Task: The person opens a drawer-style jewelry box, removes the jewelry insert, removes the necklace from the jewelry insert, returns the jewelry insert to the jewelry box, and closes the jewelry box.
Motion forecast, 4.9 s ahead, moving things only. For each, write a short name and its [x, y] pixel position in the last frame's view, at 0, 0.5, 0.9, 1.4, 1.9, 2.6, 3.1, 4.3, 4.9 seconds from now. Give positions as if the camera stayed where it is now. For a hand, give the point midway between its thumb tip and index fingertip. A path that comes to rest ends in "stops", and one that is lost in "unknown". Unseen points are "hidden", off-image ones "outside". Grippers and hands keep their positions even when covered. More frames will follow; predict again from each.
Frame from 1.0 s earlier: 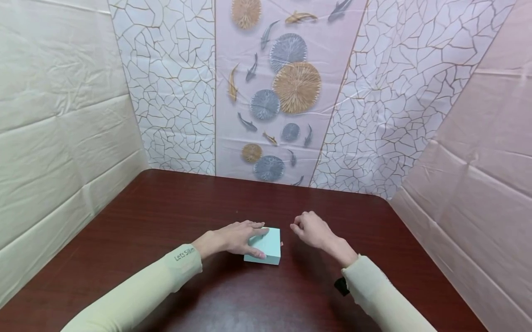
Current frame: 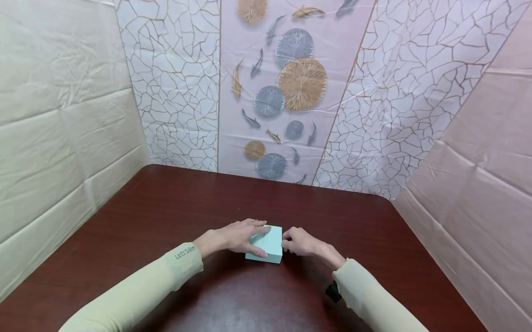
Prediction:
cream jewelry box drawer: hidden [283, 244] [284, 244] [285, 244] [286, 245] [287, 245] [290, 245] [293, 247] [294, 247]
right hand: [289, 245] [291, 245] [292, 245] [295, 245] [298, 246] [302, 246] [307, 246] [312, 247] [315, 247]

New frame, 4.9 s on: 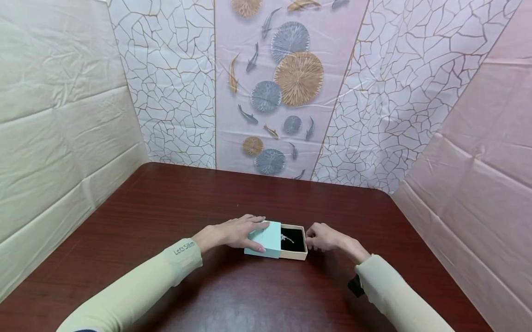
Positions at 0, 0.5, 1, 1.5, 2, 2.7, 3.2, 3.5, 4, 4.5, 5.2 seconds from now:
black square jewelry insert: [292, 240] [292, 240] [292, 240] [292, 240] [292, 240] [289, 239] [287, 238] [291, 238] [293, 236] [294, 236] [305, 226]
silver pendant necklace: [285, 238] [285, 238] [285, 238] [285, 238] [285, 238] [285, 238] [285, 238] [286, 237] [287, 236] [288, 234] [297, 220]
left hand: [273, 235] [273, 235] [273, 235] [282, 233] [292, 236] stops
right hand: [313, 242] [315, 243] [317, 243] [296, 237] [294, 239] [295, 242] [296, 242] [298, 235] [299, 228] [303, 228] [313, 218]

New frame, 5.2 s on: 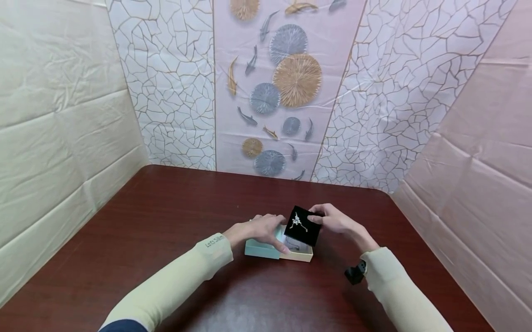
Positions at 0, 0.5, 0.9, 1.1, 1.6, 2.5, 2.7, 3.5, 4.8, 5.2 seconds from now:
black square jewelry insert: [303, 226] [308, 208] [312, 197] [313, 192] [316, 191] [315, 195] [315, 196] [320, 205] [322, 213] [323, 215]
silver pendant necklace: [297, 220] [303, 202] [308, 190] [312, 185] [318, 185] hidden hidden [321, 188] [332, 182] [335, 183]
left hand: [292, 234] [298, 210] [306, 200] [308, 192] [311, 188] [317, 190] [316, 191] [317, 199] [319, 207] [320, 210]
right hand: [312, 218] [319, 202] [323, 192] [327, 188] [335, 178] [323, 184] [324, 185] [330, 182] [348, 172] [354, 170]

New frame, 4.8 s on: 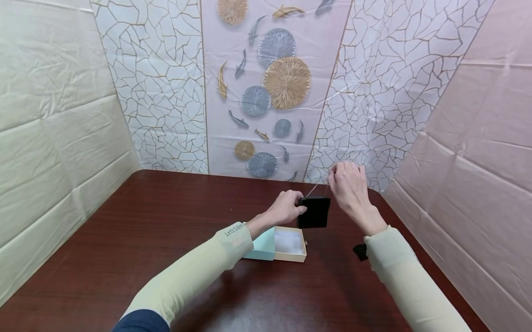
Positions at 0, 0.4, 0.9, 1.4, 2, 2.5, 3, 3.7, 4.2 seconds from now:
silver pendant necklace: [322, 182] [326, 182] [330, 183] [336, 186] [345, 196] [363, 199] [353, 210] [355, 216] [353, 222]
right hand: [338, 172] [343, 170] [350, 170] [356, 171] [363, 170] [369, 176] [374, 185] [379, 191] [376, 198]

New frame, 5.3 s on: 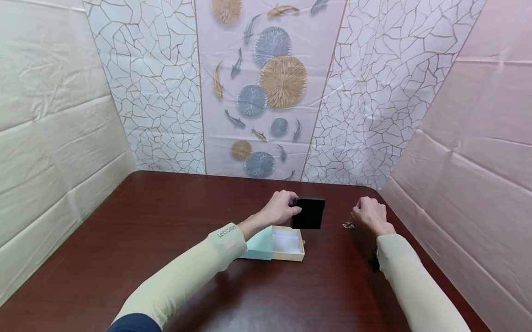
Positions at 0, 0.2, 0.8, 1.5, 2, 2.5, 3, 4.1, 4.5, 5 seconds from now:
black square jewelry insert: [308, 213] [307, 214] [306, 214] [307, 210] [305, 208] [302, 228] [297, 235] [286, 241] [285, 241] [281, 240]
left hand: [306, 207] [305, 207] [305, 207] [304, 201] [301, 198] [281, 229] [282, 237] [282, 236] [282, 236] [275, 235]
right hand: [366, 212] [363, 212] [363, 216] [340, 203] [322, 210] [321, 226] [315, 234] [296, 238] [292, 235] [310, 241]

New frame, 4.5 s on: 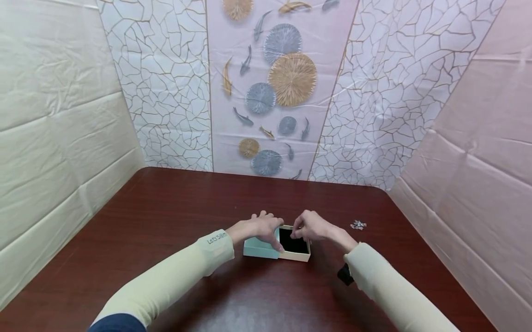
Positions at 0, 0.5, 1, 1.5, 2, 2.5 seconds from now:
right hand: [299, 235] [318, 241] [317, 244] [311, 242] [306, 240] [301, 240]

